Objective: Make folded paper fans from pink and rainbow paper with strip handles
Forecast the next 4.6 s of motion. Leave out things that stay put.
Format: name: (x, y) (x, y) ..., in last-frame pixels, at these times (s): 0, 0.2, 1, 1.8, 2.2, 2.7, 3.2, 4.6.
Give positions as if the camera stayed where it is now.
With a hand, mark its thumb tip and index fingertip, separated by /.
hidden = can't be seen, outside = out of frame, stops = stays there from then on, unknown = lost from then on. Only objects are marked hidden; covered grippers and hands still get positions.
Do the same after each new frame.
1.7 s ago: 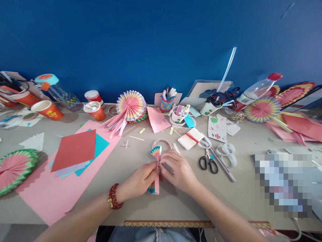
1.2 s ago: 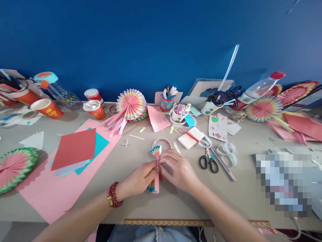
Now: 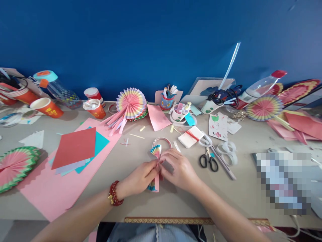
pleated pink and rainbow paper fan with blue edge: (156, 167) (157, 168) (157, 167) (153, 161) (155, 163) (158, 170) stops
curled white tape backing strip: hidden hidden (168, 154) (169, 141) stops
left hand: (160, 166)/(159, 176) (160, 166)/(160, 177) (160, 166)/(162, 175) (155, 156)/(160, 159) (157, 158)/(162, 157) (157, 158)/(166, 162) (157, 161)/(153, 175) (157, 161)/(160, 171)
right hand: (162, 163)/(160, 165) (162, 163)/(161, 165) (176, 154)/(175, 155) (170, 173)/(164, 169) (171, 173)/(166, 174) (178, 164)/(174, 165) (178, 159)/(175, 161) (177, 162)/(174, 159)

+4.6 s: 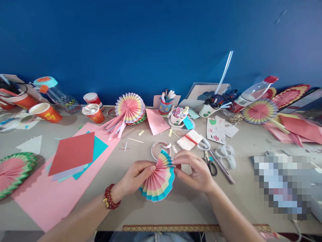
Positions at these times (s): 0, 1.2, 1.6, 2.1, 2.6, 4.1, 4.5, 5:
pleated pink and rainbow paper fan with blue edge: (158, 176) (157, 172) (157, 170) (159, 177) (158, 178) (158, 169) (156, 164) (155, 161)
left hand: (156, 166)/(159, 177) (154, 164)/(160, 169) (154, 163)/(160, 165) (157, 168)/(162, 173) (156, 166)/(161, 170) (157, 165)/(159, 162) (154, 162)/(156, 157) (154, 161)/(158, 157)
right hand: (176, 167)/(172, 164) (176, 168)/(171, 169) (175, 169)/(167, 170) (171, 167)/(162, 170) (172, 168)/(162, 171) (173, 157)/(168, 146) (168, 168)/(167, 141) (160, 187)/(171, 141)

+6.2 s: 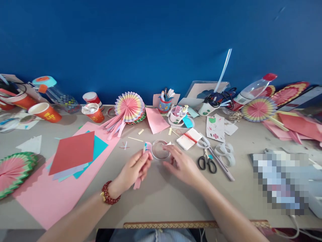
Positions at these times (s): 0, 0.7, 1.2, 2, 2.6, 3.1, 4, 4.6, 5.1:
pleated pink and rainbow paper fan with blue edge: (143, 163) (147, 164) (149, 161) (149, 163) (147, 162) (146, 162) (143, 156) (155, 173) (149, 185)
thin roll of double-sided tape: (160, 150) (162, 165) (157, 151) (162, 154) (160, 155) (159, 154) (158, 149) (171, 165) (173, 174)
white strip of double-sided tape: hidden hidden hidden hidden (165, 161) (163, 162) (159, 180) (166, 134) (161, 138)
left hand: (149, 155)/(152, 162) (150, 161)/(155, 166) (149, 163)/(149, 166) (150, 162)/(149, 167) (153, 158)/(150, 162) (151, 157)/(149, 162) (150, 155)/(150, 154) (162, 174)/(163, 175) (162, 170)/(163, 177)
right hand: (166, 163)/(162, 150) (173, 165)/(175, 163) (165, 162)/(166, 154) (169, 163)/(169, 165) (171, 162)/(170, 160) (167, 166)/(167, 165) (171, 180)/(168, 170) (161, 173)/(178, 137) (164, 165)/(177, 136)

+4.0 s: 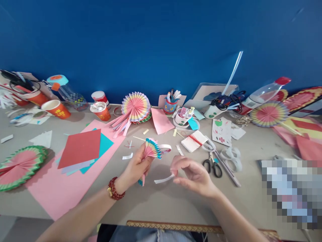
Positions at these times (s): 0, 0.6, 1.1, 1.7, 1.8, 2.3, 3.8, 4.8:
pleated pink and rainbow paper fan with blue edge: (148, 155) (160, 173) (154, 184) (149, 182) (150, 182) (151, 183) (153, 183) (154, 184)
thin roll of double-sided tape: (163, 149) (176, 166) (179, 174) stops
white strip of double-sided tape: (164, 179) (173, 134) (167, 138) (160, 179) (160, 178) (160, 174) (162, 170) (162, 170)
left hand: (155, 155)/(155, 154) (167, 174)/(167, 175) (167, 170)/(168, 177) (162, 160)/(165, 172) (163, 161)/(166, 172) (163, 166)/(167, 179) (166, 179)/(168, 176) (165, 182)/(167, 181)
right hand: (176, 181)/(174, 170) (166, 173)/(184, 138) (169, 166)/(183, 137) (169, 174)/(163, 156) (168, 171)/(162, 155) (167, 166)/(163, 152) (169, 164)/(162, 156) (169, 166)/(162, 157)

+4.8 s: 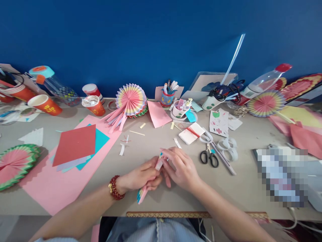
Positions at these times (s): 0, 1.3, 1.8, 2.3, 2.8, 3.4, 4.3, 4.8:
pleated pink and rainbow paper fan with blue edge: (151, 177) (157, 166) (156, 165) (157, 165) stops
white strip of double-sided tape: (159, 163) (164, 156) (159, 153) (160, 147) (161, 147) (162, 147) hidden hidden
left hand: (163, 174)/(165, 173) (163, 162)/(164, 172) (161, 159)/(164, 166) (163, 162)/(164, 168) (164, 162)/(163, 170) (165, 163)/(165, 169) (165, 167)/(164, 171) (165, 167)/(163, 172)
right hand: (166, 159)/(159, 150) (170, 150)/(170, 141) (165, 159)/(160, 158) (163, 159)/(158, 160) (164, 159)/(158, 158) (164, 160)/(158, 159) (164, 161)/(161, 161) (165, 161)/(161, 162)

